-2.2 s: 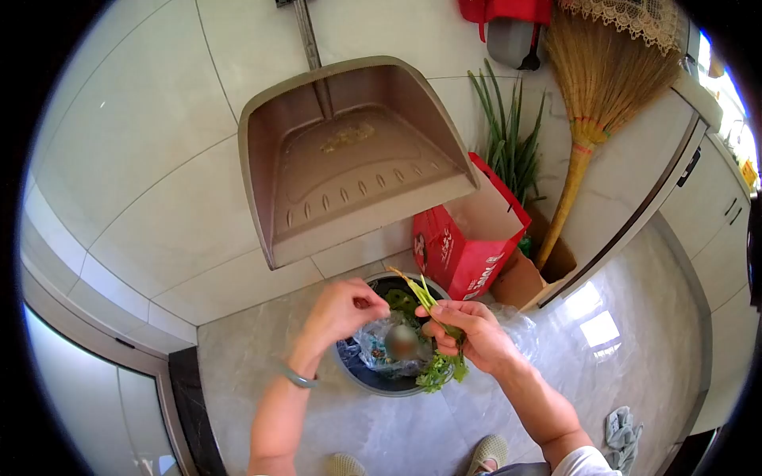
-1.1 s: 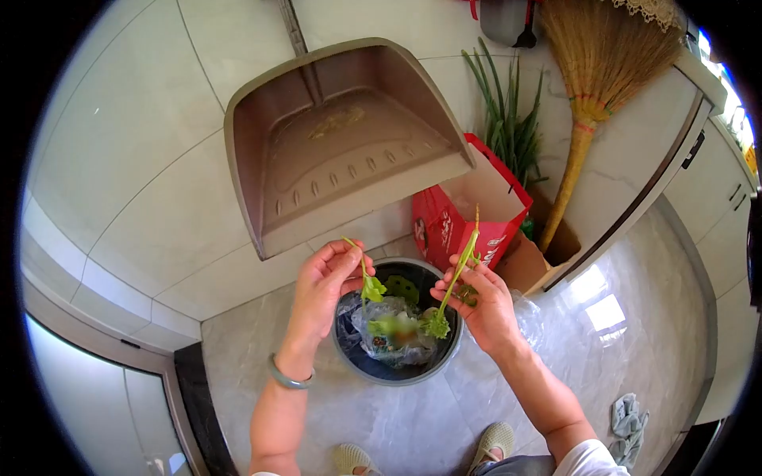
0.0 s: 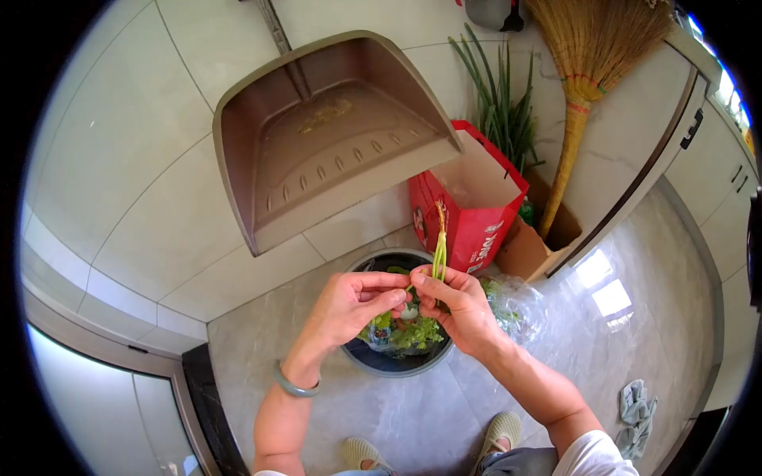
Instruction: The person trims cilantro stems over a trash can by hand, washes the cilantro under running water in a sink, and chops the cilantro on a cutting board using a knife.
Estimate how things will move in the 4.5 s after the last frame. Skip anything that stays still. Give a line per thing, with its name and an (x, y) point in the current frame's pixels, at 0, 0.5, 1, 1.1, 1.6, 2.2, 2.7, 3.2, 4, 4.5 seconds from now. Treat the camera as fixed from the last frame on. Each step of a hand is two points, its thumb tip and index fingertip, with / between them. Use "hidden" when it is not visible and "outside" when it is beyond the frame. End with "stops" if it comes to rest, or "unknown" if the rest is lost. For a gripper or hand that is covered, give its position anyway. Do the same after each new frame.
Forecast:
small cilantro sprig: (431, 292) (441, 282) (414, 293) (411, 294) (383, 309) (396, 329) (394, 332) (404, 332) (365, 295) (366, 293)
left hand: (402, 295)/(407, 281) (399, 288)/(399, 274) (417, 269)/(411, 252) (414, 271)/(409, 257) (393, 275)/(396, 265) (416, 292)/(411, 278) (410, 287)/(407, 277) (417, 301)/(423, 291) (327, 236)/(350, 235) (311, 236)/(333, 228)
right hand: (419, 279)/(410, 276) (458, 252)/(423, 249) (420, 275)/(402, 265) (415, 281)/(399, 272) (434, 275)/(432, 225) (434, 287)/(427, 271) (427, 280)/(420, 274) (426, 274)/(415, 282) (420, 288)/(387, 299) (419, 304)/(393, 311)

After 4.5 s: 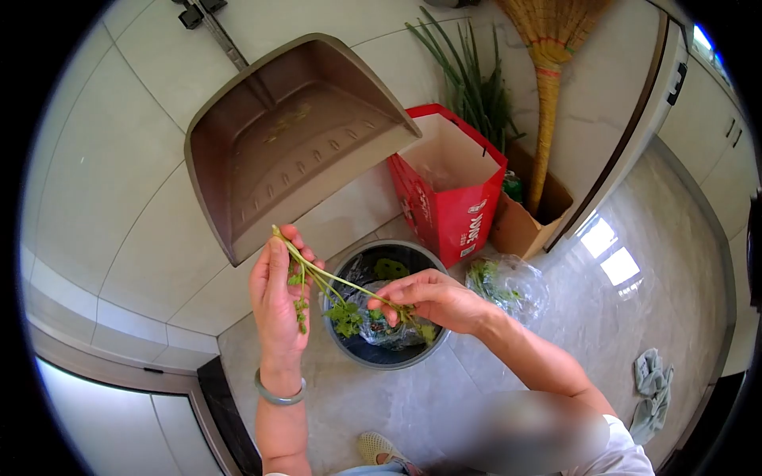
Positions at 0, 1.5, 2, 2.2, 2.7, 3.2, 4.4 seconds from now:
small cilantro sprig: (337, 289) (502, 363) (479, 349) (463, 366) (466, 367) (486, 350) (473, 362)
clear plastic bag: (510, 290) (509, 295) (524, 319) (520, 324) (509, 338) (541, 328) (528, 340)
leafy cilantro bunch: (492, 283) (492, 283) (492, 283) (492, 283) (491, 338) (524, 317) (550, 311)
left hand: (275, 241)/(297, 231) (529, 358)/(521, 337) (497, 332)/(499, 339) (483, 345)/(488, 352) (483, 355)/(477, 336) (510, 340)/(502, 335) (488, 346)/(482, 354)
right hand: (394, 294)/(371, 304) (527, 292)/(529, 296) (526, 330)/(522, 330) (520, 339)/(515, 330) (501, 341)/(500, 326) (512, 350)/(510, 334) (550, 313)/(545, 316)

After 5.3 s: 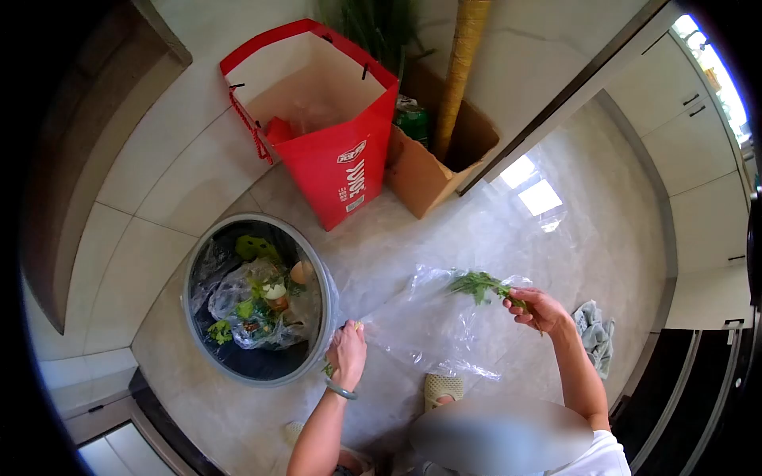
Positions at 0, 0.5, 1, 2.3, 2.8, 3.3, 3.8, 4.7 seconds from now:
small cilantro sprig: (337, 355) (358, 325) (394, 337) (381, 360) stops
clear plastic bag: (429, 325) (420, 312) (419, 334) stops
leafy cilantro bunch: (491, 288) (482, 337) (535, 309) (151, 429) (148, 427) (167, 411) (172, 429) (153, 414)
left hand: (365, 327)/(356, 326) (417, 332)/(402, 298) (459, 332)/(439, 307) (163, 358)/(175, 330) (166, 351)/(180, 342) (160, 352)/(182, 346) (159, 352)/(177, 342) (176, 358)/(177, 334)
right hand: (513, 291)/(504, 294) (512, 351)/(509, 358) (588, 344)/(562, 339) (173, 319)/(179, 309) (191, 284)/(188, 296) (232, 349)/(223, 314) (166, 316)/(182, 312) (166, 334)/(171, 324)

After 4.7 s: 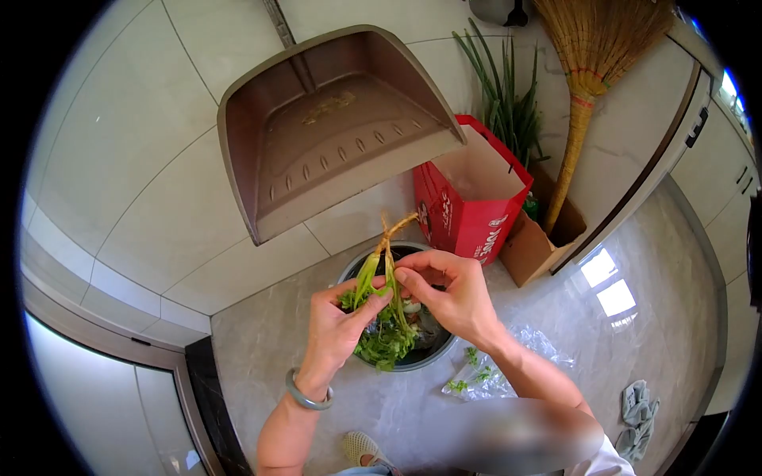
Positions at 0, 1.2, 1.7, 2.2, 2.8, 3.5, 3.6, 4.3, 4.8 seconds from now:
leafy cilantro bunch: (381, 309) (353, 326) (344, 324) (331, 328) (326, 325) (286, 338) (260, 334) (241, 342) (245, 331)
left hand: (386, 295)/(385, 285) (345, 296)/(357, 295) (335, 293)/(348, 280) (306, 297)/(310, 291) (311, 298)/(313, 306) (269, 300)/(272, 311) (221, 296)/(230, 307) (159, 305)/(161, 305) (178, 288)/(185, 287)
right hand: (401, 273)/(397, 272) (413, 291)/(410, 277) (381, 327)/(375, 320) (391, 294)/(387, 296) (348, 284)/(350, 293) (379, 240)/(385, 251) (390, 239)/(396, 247) (341, 327)/(315, 318) (360, 325)/(355, 334)

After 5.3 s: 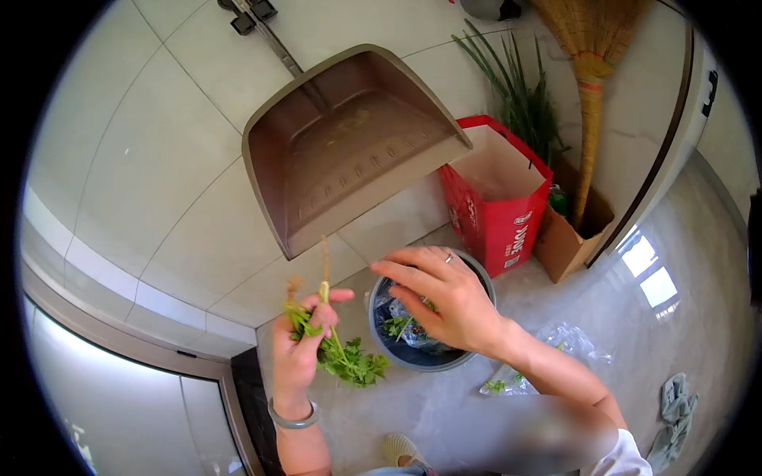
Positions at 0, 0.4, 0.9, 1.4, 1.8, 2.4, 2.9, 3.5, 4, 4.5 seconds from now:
leafy cilantro bunch: (330, 340) (363, 341) (361, 333) (326, 332) (304, 322) (315, 326) (379, 330) (398, 316) (430, 308) (455, 307)
left hand: (327, 306)/(339, 301) (366, 331)/(371, 319) (358, 302)/(361, 293) (301, 286)/(312, 275) (263, 281)/(271, 279) (283, 285)/(287, 285) (390, 313)/(385, 297) (410, 320)/(385, 278) (401, 289)/(398, 280) (372, 261)/(372, 254)
right hand: (405, 294)/(385, 275) (403, 308)/(385, 299) (418, 276)/(408, 276) (381, 294)/(357, 297) (419, 265)/(386, 278) (418, 268)/(412, 252) (374, 290)/(359, 284) (389, 297)/(380, 276) (423, 273)/(416, 270) (436, 278)/(431, 284)

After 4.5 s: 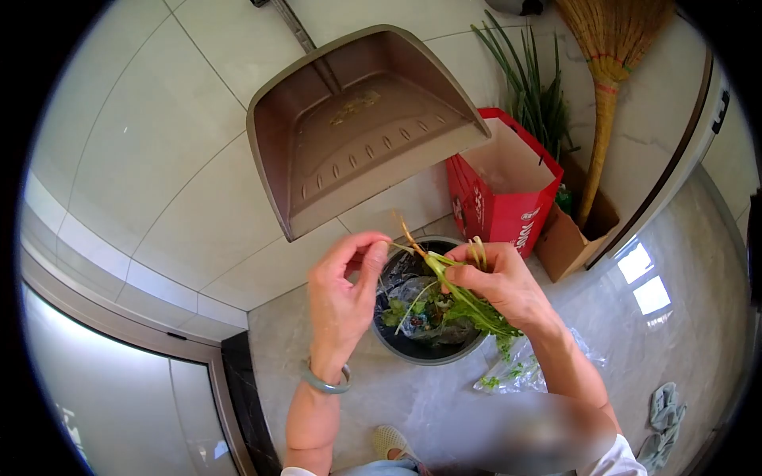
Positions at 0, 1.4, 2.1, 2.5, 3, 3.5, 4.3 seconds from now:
leafy cilantro bunch: (466, 300) (369, 306) (416, 307) (413, 303) (412, 303) (414, 299) (408, 303)
left hand: (380, 247)/(380, 240) (320, 262)/(326, 241) (400, 280)/(397, 259) (415, 286)/(409, 265) (413, 286)/(408, 272) (413, 293)/(412, 274) (423, 298)/(418, 288)
right hand: (448, 269)/(442, 275) (523, 218)/(510, 226) (444, 247)/(401, 238) (415, 288)/(411, 249) (406, 309)/(404, 290) (446, 286)/(432, 263) (442, 280)/(446, 300)

